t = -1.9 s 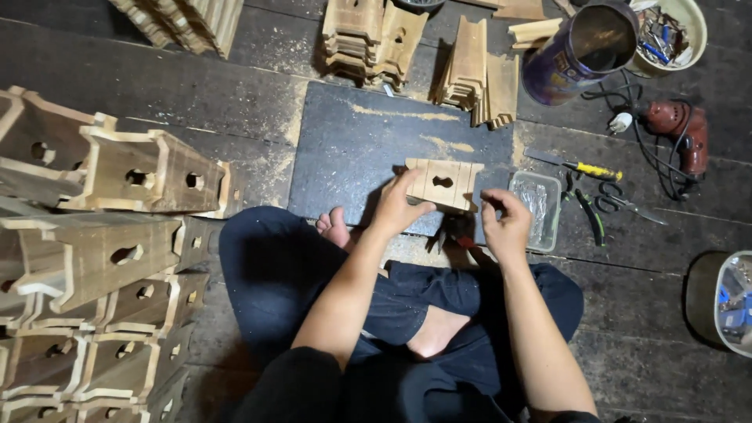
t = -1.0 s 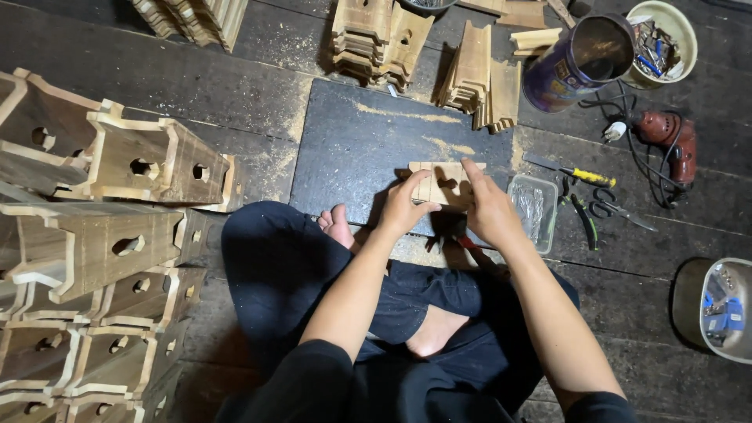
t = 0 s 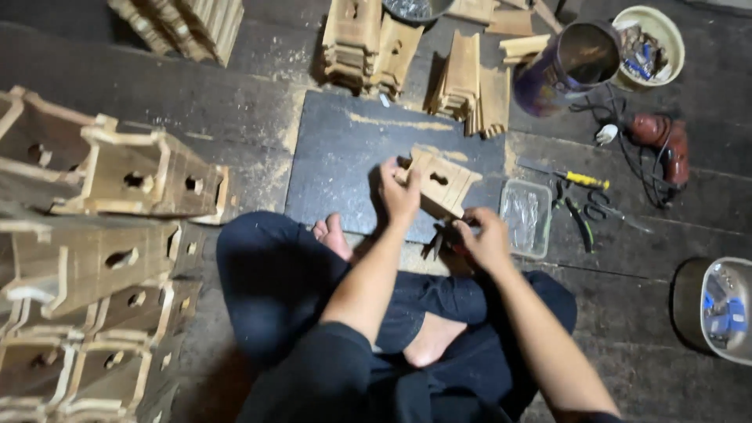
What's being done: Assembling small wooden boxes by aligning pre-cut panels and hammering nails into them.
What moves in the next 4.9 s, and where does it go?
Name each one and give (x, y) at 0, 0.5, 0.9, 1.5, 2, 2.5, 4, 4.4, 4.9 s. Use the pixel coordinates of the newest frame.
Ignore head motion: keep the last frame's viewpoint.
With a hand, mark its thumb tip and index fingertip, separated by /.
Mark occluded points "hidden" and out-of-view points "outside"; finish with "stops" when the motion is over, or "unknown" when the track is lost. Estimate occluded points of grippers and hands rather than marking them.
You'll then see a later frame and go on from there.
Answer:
claw hammer with red and black handle: (454, 244) (454, 244) (454, 244) (454, 244) (454, 244) (454, 244) (468, 242) (512, 220) (493, 200)
left hand: (418, 171)/(395, 160) (424, 157)/(416, 157) (420, 161)/(413, 159) (420, 160)/(413, 165) stops
right hand: (457, 223)/(463, 217) (454, 210)/(464, 198) (450, 216)/(459, 214) (448, 216)/(460, 216) (450, 223)/(461, 204) (453, 216)/(461, 204) (474, 269)/(482, 257) (516, 243)/(523, 211) (494, 228)/(495, 206)

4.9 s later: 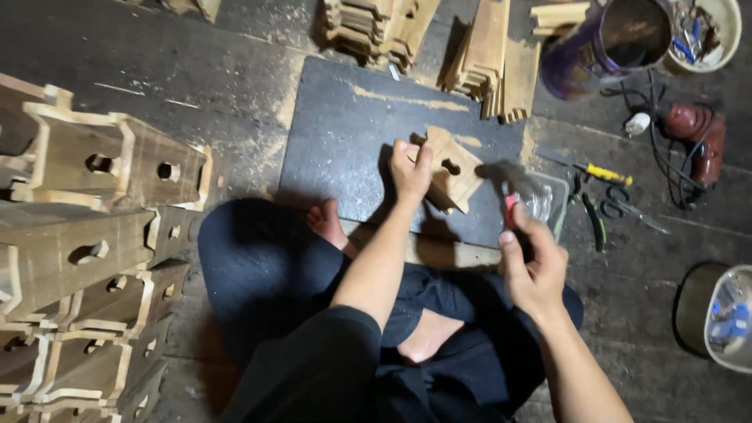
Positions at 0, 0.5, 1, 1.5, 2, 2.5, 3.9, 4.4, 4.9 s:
wooden box with keyhole cutout: (450, 170) (451, 170) (448, 168) (450, 170) (451, 168) (453, 167) (442, 184) stops
claw hammer with red and black handle: (511, 206) (476, 217) (506, 220) (494, 222) (475, 220) (479, 220) (422, 255) stops
small steel nail: hidden hidden hidden hidden hidden hidden hidden (473, 205) (437, 203)
left hand: (427, 145)/(416, 150) (427, 146)/(418, 152) (424, 144)/(414, 150) (424, 148)/(415, 154) (426, 147)/(416, 153) (429, 145)/(418, 150) (406, 223)/(431, 179) (410, 215)/(432, 173) (414, 217)/(433, 156)
right hand: (508, 235)/(512, 211) (478, 236)/(477, 222) (500, 247)/(509, 230) (492, 245)/(499, 225) (479, 236)/(475, 226) (483, 233)/(478, 220) (506, 231)/(513, 225) (482, 205)/(484, 204) (436, 200)/(438, 205)

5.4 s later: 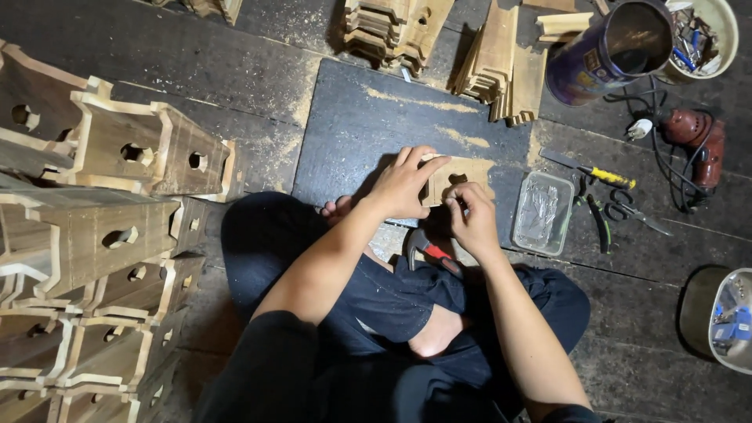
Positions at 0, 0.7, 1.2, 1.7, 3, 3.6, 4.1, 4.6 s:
claw hammer with red and black handle: (435, 251) (435, 251) (435, 251) (435, 251) (476, 222) (482, 221) (486, 235) (519, 234)
left hand: (426, 214)/(446, 163) (429, 216)/(433, 145) (425, 214)/(427, 151) (427, 208)/(426, 151) (426, 210)/(420, 154) (428, 209)/(420, 153) (428, 205)/(418, 151) (424, 205)/(414, 155)
right hand: (447, 197)/(450, 201) (440, 204)/(443, 192) (439, 206)/(444, 164) (450, 231)/(468, 204) (463, 243)/(476, 219) (469, 241)/(478, 219) (474, 253)/(482, 241) (495, 252)/(524, 233)

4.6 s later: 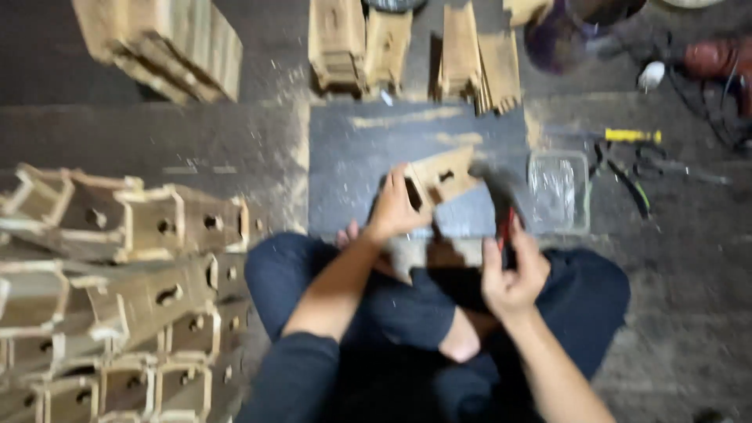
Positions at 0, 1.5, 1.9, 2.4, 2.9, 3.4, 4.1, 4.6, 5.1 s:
claw hammer with red and black handle: (509, 220) (458, 263) (458, 263) (458, 263) (458, 263) (458, 263) (458, 263) (481, 253) (488, 190)
small steel nail: hidden hidden (570, 181) (462, 191) (459, 186) (457, 187) hidden hidden hidden
left hand: (428, 210)/(407, 166) (432, 209)/(415, 152) (430, 209)/(417, 155) (430, 208)/(417, 154) (430, 208)/(417, 155) (431, 209)/(417, 155) (434, 208)/(417, 155) (435, 205)/(422, 154) (436, 206)/(430, 160)
right hand: (491, 242)/(513, 217) (542, 205)/(539, 197) (570, 182)/(572, 190) (469, 194)/(473, 192) (463, 186)/(457, 182) (457, 190)/(457, 189) (459, 205)/(470, 174) (480, 281)/(481, 257) (483, 209)/(488, 182)

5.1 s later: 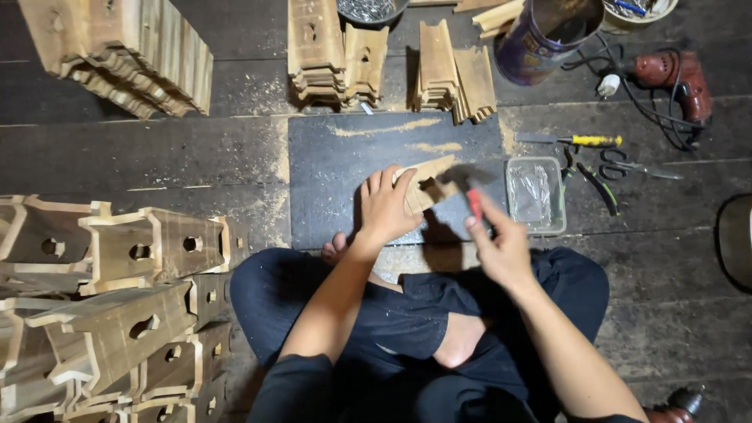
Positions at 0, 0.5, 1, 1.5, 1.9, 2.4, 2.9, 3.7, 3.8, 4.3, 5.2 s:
wooden box with keyhole cutout: (427, 186) (426, 185) (426, 184) (424, 182) (407, 185) (423, 173) (426, 193) (437, 195) (438, 194) (445, 192) (444, 193)
claw hammer with red and black handle: (474, 200) (513, 202) (458, 215) (497, 210) (486, 240) (448, 265) stops
small steel nail: hidden hidden hidden hidden hidden hidden hidden hidden hidden (543, 177) (434, 214)
left hand: (421, 217)/(413, 172) (420, 218)/(414, 174) (419, 216)/(413, 173) (418, 218)/(411, 172) (388, 216)/(407, 183) (436, 209)/(436, 157) (407, 228)/(412, 174) (410, 227)/(413, 180) (410, 227)/(413, 180) (416, 225)/(420, 179) (417, 225)/(423, 179)
right hand: (470, 219)/(473, 192) (467, 226)/(473, 202) (453, 234)/(459, 212) (484, 226)/(496, 203) (480, 261)/(489, 237) (489, 228)/(499, 236) (520, 213)/(522, 199) (518, 203)/(514, 195) (518, 202)/(514, 196) (540, 184)/(543, 166) (431, 215)/(433, 215)

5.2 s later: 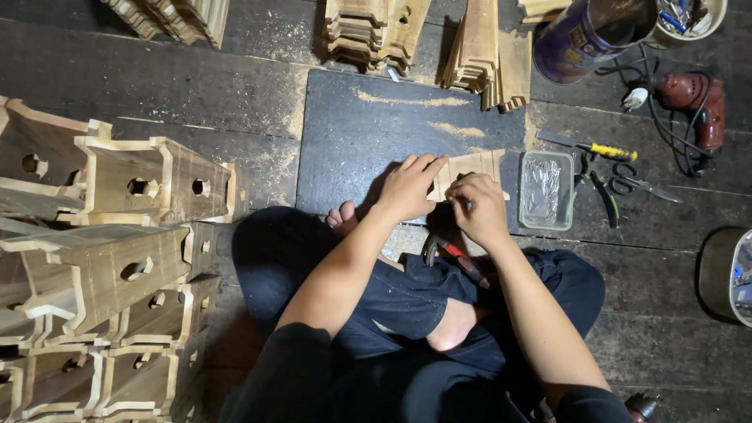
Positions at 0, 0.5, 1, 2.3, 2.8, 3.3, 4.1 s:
claw hammer with red and black handle: (454, 251) (454, 251) (454, 251) (454, 251) (454, 251) (454, 251) (469, 255)
right hand: (449, 197)/(451, 197) (448, 199)/(446, 196) (458, 194)/(444, 188) (451, 198)/(447, 196) (459, 211)/(456, 155) (453, 206)/(453, 162) (470, 278)/(475, 238)

